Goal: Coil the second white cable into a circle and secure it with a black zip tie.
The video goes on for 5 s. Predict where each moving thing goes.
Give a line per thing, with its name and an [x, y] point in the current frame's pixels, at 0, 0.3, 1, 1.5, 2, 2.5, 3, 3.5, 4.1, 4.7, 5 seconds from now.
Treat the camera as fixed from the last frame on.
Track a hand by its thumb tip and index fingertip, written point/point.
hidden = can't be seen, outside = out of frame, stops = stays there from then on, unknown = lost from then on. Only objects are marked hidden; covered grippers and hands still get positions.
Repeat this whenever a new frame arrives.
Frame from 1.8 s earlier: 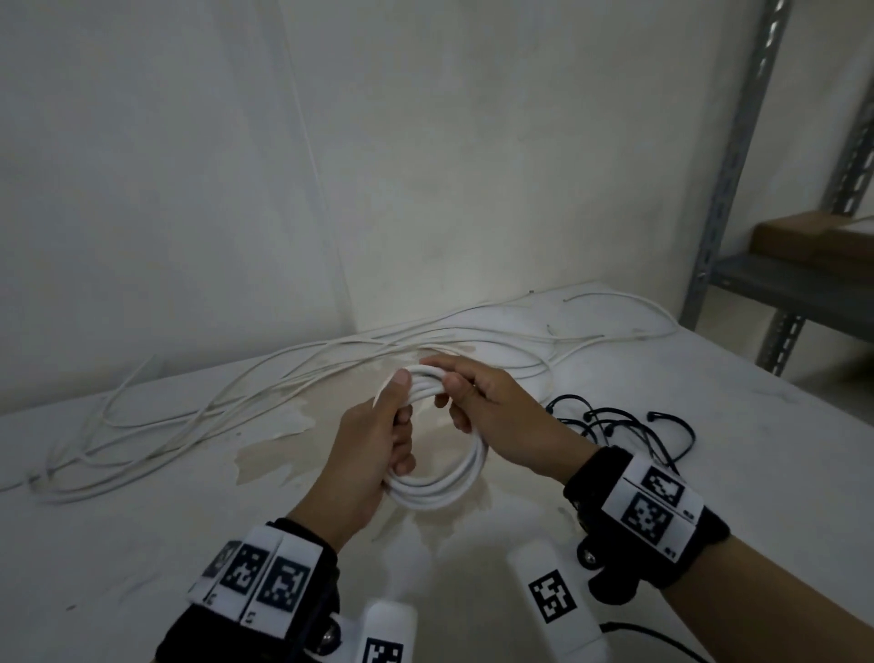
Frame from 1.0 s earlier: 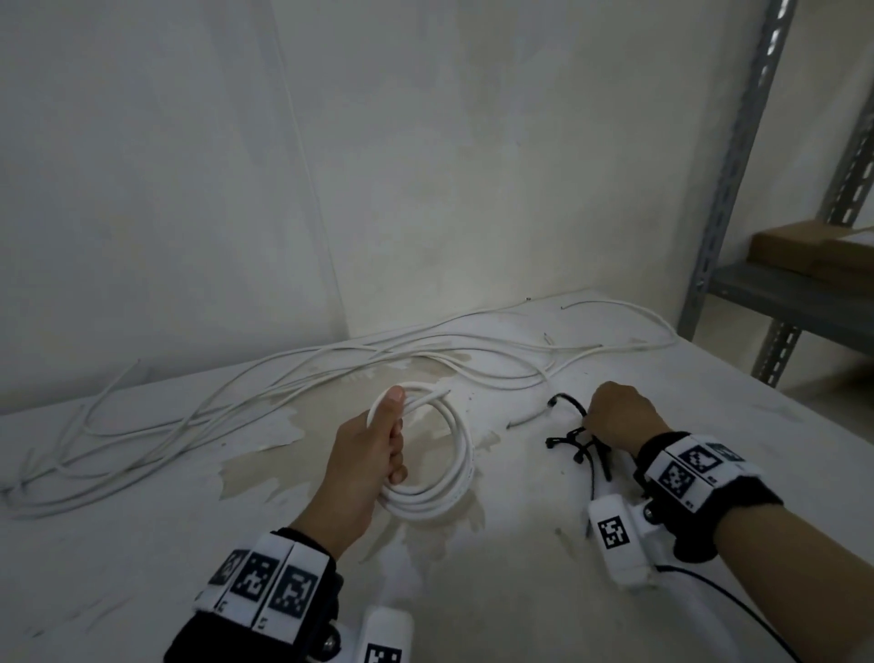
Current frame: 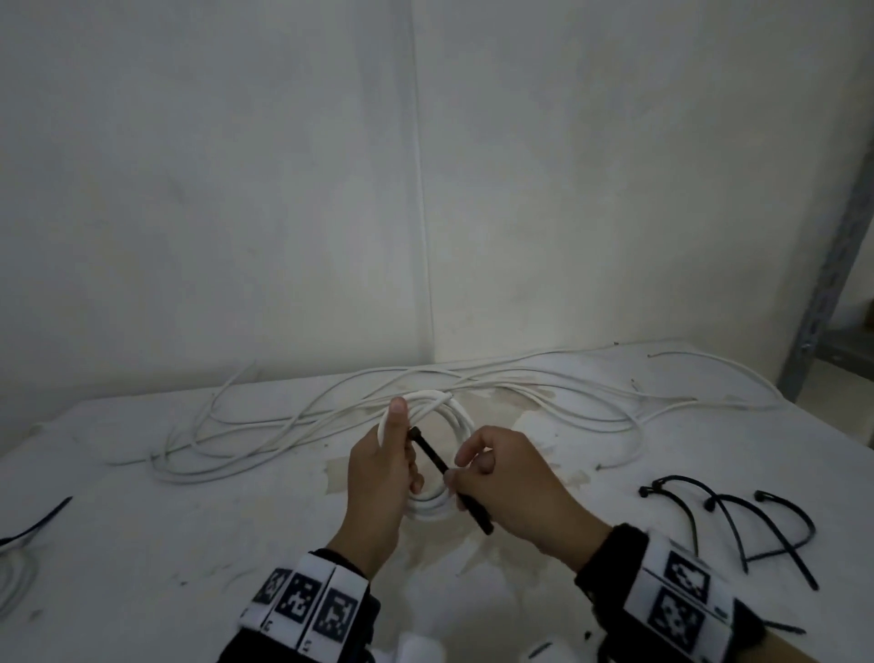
coiled white cable: [430, 455] [420, 463] [425, 469] [428, 474] [434, 482] [434, 486] [417, 489] [409, 484] [407, 501] [418, 514] [412, 509]
black zip tie: [449, 477] [448, 458] [414, 459] [410, 431] [420, 439] [419, 442] [408, 443] [395, 443] [396, 439] [415, 425] [412, 413]
left hand: [398, 395]/[407, 448] [370, 403]/[399, 457] [379, 403]/[414, 420] [385, 401]/[419, 421] [396, 408]/[418, 450] [396, 413]/[418, 452] [388, 410]/[407, 450] [380, 412]/[401, 448] [392, 419]/[416, 449] [412, 434]/[424, 454] [406, 424]/[421, 435]
right hand: [443, 471]/[457, 466] [442, 450]/[463, 450] [435, 481]/[400, 470] [410, 439]/[426, 467] [419, 439]/[426, 461] [415, 440]/[426, 467] [400, 437]/[414, 462] [396, 455]/[400, 465] [415, 397]/[423, 410] [417, 367]/[410, 389] [391, 390]/[397, 405]

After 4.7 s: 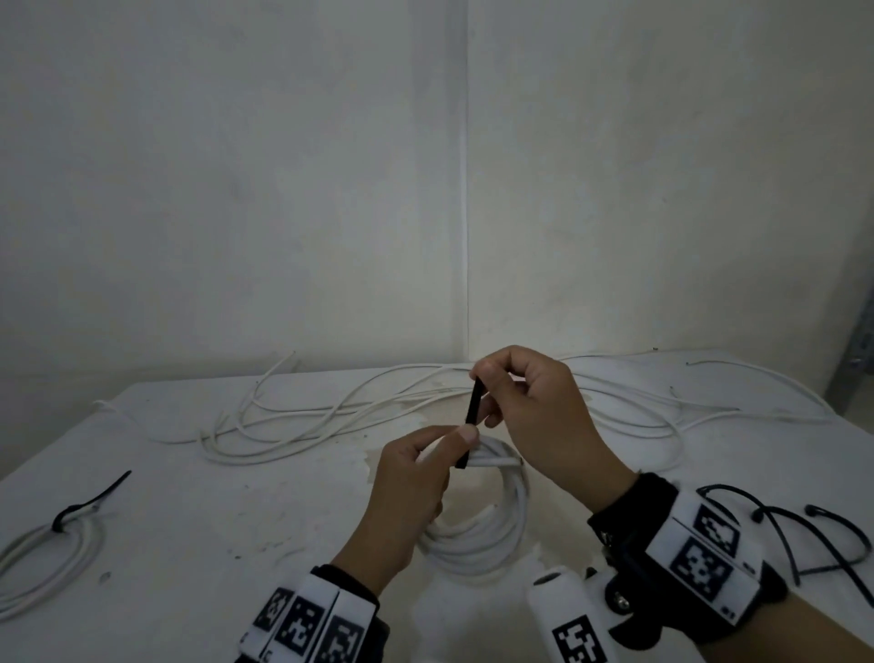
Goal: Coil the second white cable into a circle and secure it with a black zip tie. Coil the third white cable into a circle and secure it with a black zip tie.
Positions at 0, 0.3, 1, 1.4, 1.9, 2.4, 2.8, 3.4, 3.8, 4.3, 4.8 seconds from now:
coiled white cable: [472, 503] [466, 498] [433, 485] [415, 458] [362, 441] [366, 443] [352, 451] [300, 468] [218, 502] [67, 542] [75, 566]
black zip tie: [471, 417] [469, 405] [428, 391] [427, 364] [381, 353] [372, 359] [366, 363] [331, 384] [270, 420] [119, 471] [118, 500]
left hand: [466, 426]/[479, 446] [461, 416]/[476, 427] [423, 403]/[433, 427] [375, 405]/[413, 419] [323, 389]/[335, 430] [320, 399]/[350, 431] [308, 399]/[324, 442] [256, 422]/[287, 455] [194, 451]/[215, 485] [42, 498]/[54, 544] [31, 529]/[46, 535]
right hand: [475, 361]/[471, 381] [449, 382]/[457, 396] [449, 396]/[430, 426] [451, 379]/[456, 418] [393, 473]/[386, 397] [394, 472]/[385, 403] [378, 480]/[374, 430] [337, 428]/[331, 398] [278, 446]/[271, 430] [280, 445]/[318, 432] [308, 455]/[325, 440]

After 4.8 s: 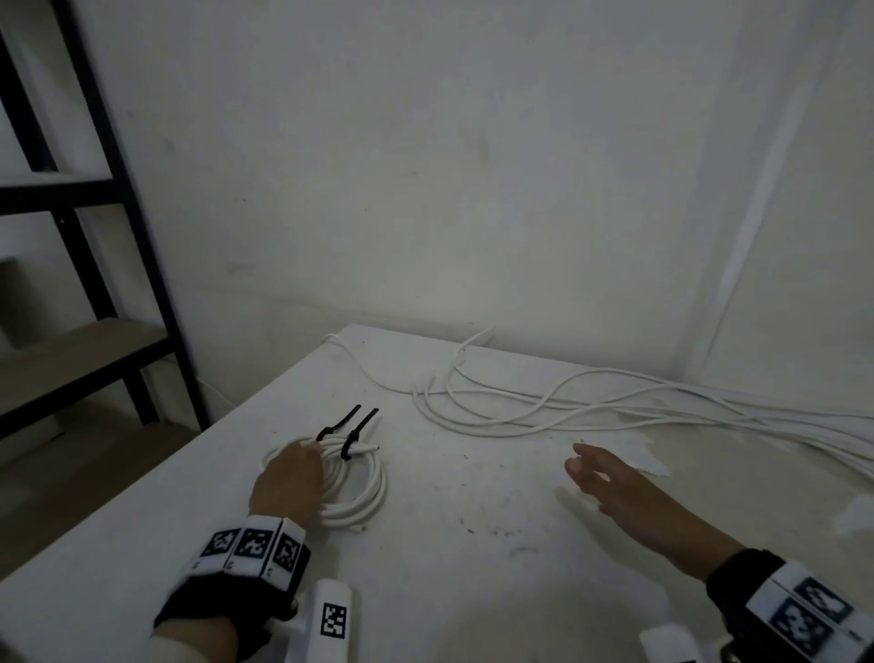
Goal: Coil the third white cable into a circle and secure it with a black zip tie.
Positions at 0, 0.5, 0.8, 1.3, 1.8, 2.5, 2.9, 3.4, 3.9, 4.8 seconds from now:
long white cable: hidden hidden [606, 400] [606, 400] [640, 380] [744, 380] [661, 434] [648, 451] [687, 431] [645, 413]
left hand: [309, 439]/[309, 445] [386, 398]/[371, 395] [470, 410]/[458, 404] [492, 431]/[490, 414] [513, 400]/[497, 419] [499, 343]/[495, 381] [523, 320]/[547, 337] [520, 357]/[546, 369] [464, 344]/[482, 357] [609, 417]/[615, 420]
right hand: [566, 456]/[565, 439] [588, 452]/[595, 425] [603, 437]/[605, 408] [596, 426]/[583, 401] [625, 376]/[629, 380] [782, 383]/[774, 387] [700, 469]/[683, 456] [704, 454]/[680, 454] [763, 452]/[754, 449] [658, 422]/[631, 415]

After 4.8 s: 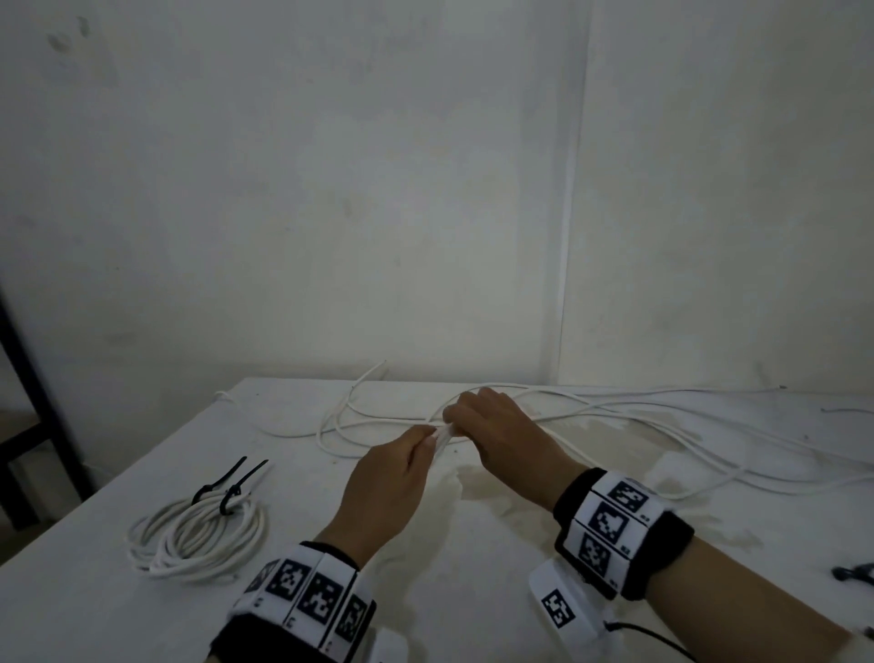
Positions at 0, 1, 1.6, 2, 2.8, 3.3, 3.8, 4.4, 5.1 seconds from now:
long white cable: [471, 417] [469, 468] [480, 474] [496, 462] [494, 468] [498, 465] [515, 470] [510, 455] [429, 422]
left hand: [430, 425]/[443, 427] [469, 434]/[477, 448] [484, 424]/[439, 470] [423, 422]/[450, 445] [482, 455]/[472, 451] [477, 435]/[469, 443] [477, 439]/[491, 488] [471, 410]/[492, 443] [381, 389]/[398, 414]
right hand: [478, 422]/[450, 421] [477, 422]/[475, 445] [489, 416]/[487, 441] [512, 412]/[509, 432] [516, 428]/[523, 447] [519, 428]/[528, 447] [539, 424]/[547, 445] [540, 425]/[545, 442] [564, 487]/[553, 470]

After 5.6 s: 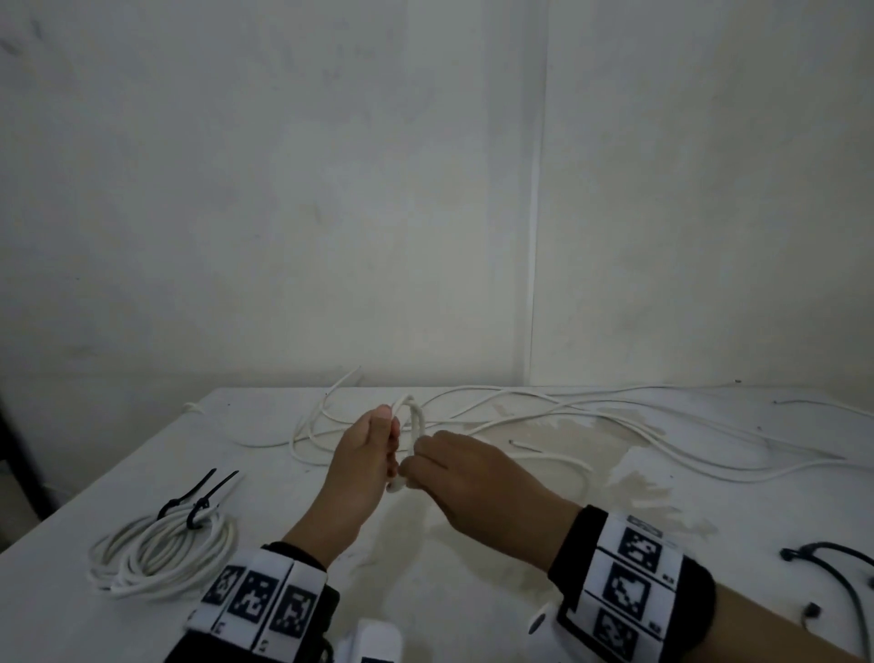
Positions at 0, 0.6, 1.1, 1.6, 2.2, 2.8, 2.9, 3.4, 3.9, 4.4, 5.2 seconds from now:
long white cable: [407, 444] [436, 477] [450, 478] [461, 480] [385, 418] [373, 415] [385, 422] [458, 493] [467, 475] [455, 455] [462, 466]
left hand: [386, 404]/[398, 439] [425, 424]/[433, 461] [429, 416]/[434, 459] [431, 426]/[445, 470] [336, 379]/[352, 406] [334, 374]/[354, 400] [355, 383]/[372, 412] [445, 429]/[447, 474] [441, 412]/[441, 460] [419, 398]/[425, 446] [418, 413]/[429, 460]
right hand: [427, 476]/[417, 477] [435, 424]/[440, 427] [450, 411]/[458, 426] [464, 414]/[469, 447] [520, 436]/[498, 412] [435, 513]/[432, 506] [426, 511]/[426, 510] [445, 442]/[458, 437] [484, 407]/[473, 413] [496, 423]/[480, 440] [473, 451]/[465, 451]

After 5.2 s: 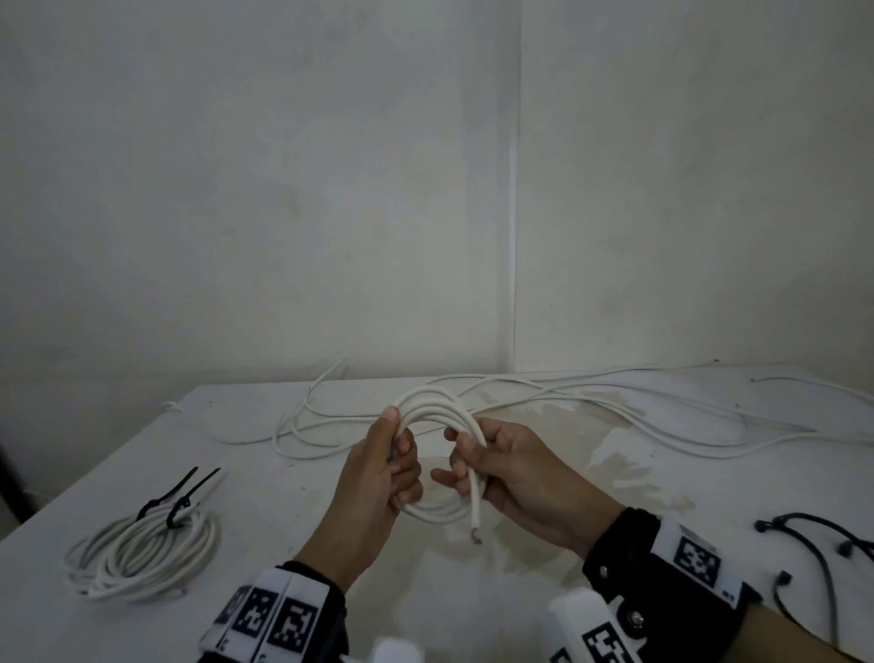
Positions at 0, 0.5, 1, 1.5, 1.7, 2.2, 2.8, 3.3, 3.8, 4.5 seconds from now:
long white cable: [438, 454] [439, 459] [432, 446] [460, 438] [469, 458] [464, 465] [480, 471] [491, 465] [503, 447] [593, 488]
left hand: [393, 403]/[405, 450] [407, 406]/[415, 451] [387, 387]/[399, 431] [405, 408]/[439, 447] [414, 419]/[456, 467] [439, 404]/[434, 456] [449, 401]/[444, 455] [462, 390]/[479, 453] [467, 392]/[475, 438] [575, 419]/[572, 466]
right hand: [449, 439]/[441, 439] [448, 493]/[443, 457] [445, 463]/[438, 445] [480, 385]/[468, 419] [477, 397]/[476, 435] [482, 402]/[477, 438] [487, 393]/[489, 441] [495, 390]/[499, 433] [523, 386]/[500, 413] [589, 421]/[591, 449]

